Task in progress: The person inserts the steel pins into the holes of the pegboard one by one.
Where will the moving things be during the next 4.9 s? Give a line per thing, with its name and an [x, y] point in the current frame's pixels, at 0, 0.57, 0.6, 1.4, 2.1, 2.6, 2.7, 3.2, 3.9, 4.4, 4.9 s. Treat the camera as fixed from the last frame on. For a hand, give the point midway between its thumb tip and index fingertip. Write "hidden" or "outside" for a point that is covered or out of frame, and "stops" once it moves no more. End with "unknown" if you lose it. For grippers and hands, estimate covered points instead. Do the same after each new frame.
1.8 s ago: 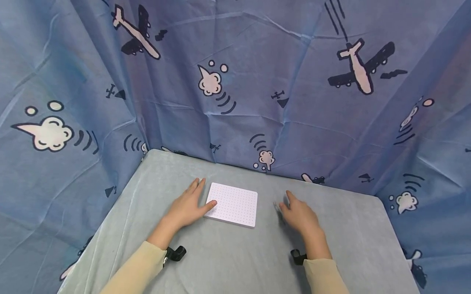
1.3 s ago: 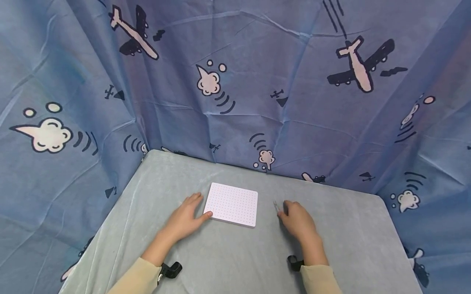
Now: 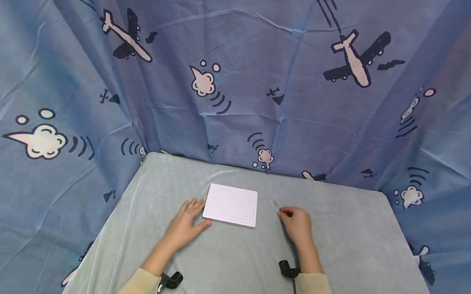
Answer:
thin steel pin: hidden hidden hidden [278, 202] [251, 205] [243, 206] stops
right hand: [286, 210] [288, 210] [289, 210] [286, 201] [260, 200] [252, 202] [252, 202] [251, 203] [251, 205] [254, 204] [286, 204]

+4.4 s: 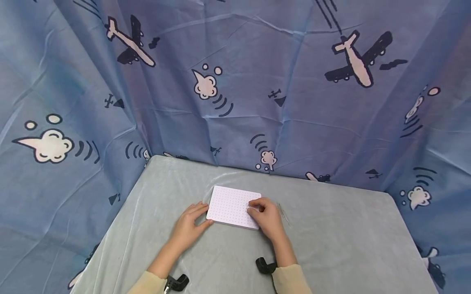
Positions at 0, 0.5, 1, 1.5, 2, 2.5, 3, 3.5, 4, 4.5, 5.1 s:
thin steel pin: hidden hidden hidden hidden hidden [286, 212] [285, 211] [272, 209] [256, 208] stops
right hand: [258, 206] [290, 206] [294, 211] [291, 212] [292, 212] [297, 210] [295, 206] [282, 203] [266, 204] [263, 205] [262, 208]

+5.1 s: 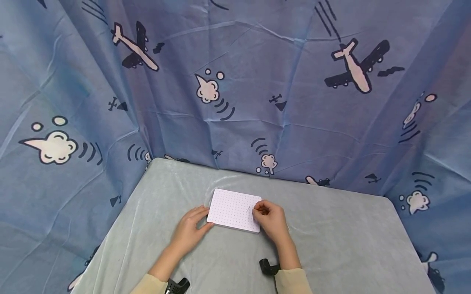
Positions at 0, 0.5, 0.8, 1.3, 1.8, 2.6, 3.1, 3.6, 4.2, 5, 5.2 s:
thin steel pin: hidden hidden hidden hidden hidden hidden [281, 213] [281, 212] [259, 213] [239, 216] [237, 216]
right hand: [263, 211] [262, 212] [263, 209] [286, 208] [292, 213] [290, 215] [290, 214] [292, 212] [272, 211] [248, 214] [248, 214]

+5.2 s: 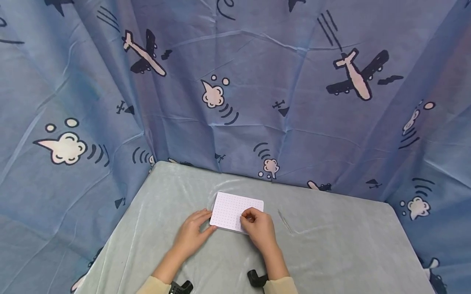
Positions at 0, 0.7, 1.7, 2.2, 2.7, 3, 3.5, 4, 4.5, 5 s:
thin steel pin: hidden hidden hidden hidden hidden hidden hidden [282, 216] [287, 214] [264, 220]
right hand: [251, 218] [249, 218] [268, 212] [288, 213] [293, 219] [293, 220] [292, 220] [293, 220] [296, 219] [279, 221]

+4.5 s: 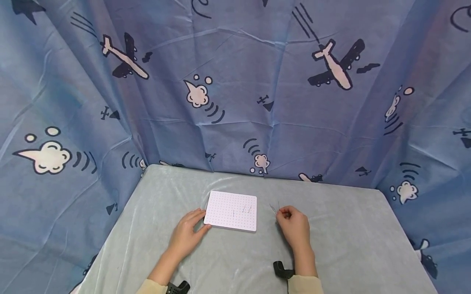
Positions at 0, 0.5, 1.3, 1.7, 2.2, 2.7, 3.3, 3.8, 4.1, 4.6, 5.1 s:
thin steel pin: [279, 207] [256, 216] [238, 215] stops
right hand: [287, 213] [271, 215] [247, 214] [245, 214] [244, 214] [244, 214] [260, 212] [284, 209] [287, 210] [286, 212] [285, 213]

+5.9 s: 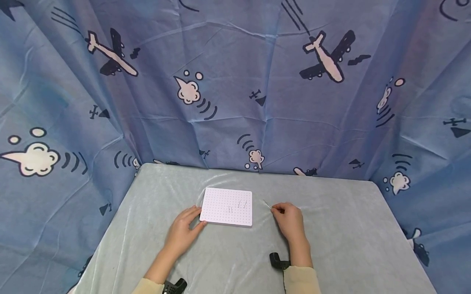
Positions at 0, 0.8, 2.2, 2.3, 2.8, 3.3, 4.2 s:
thin steel pin: [267, 205] [269, 204] [237, 210] stops
right hand: [280, 208] [282, 205] [248, 209] [247, 208] [244, 209] [243, 209] [257, 206]

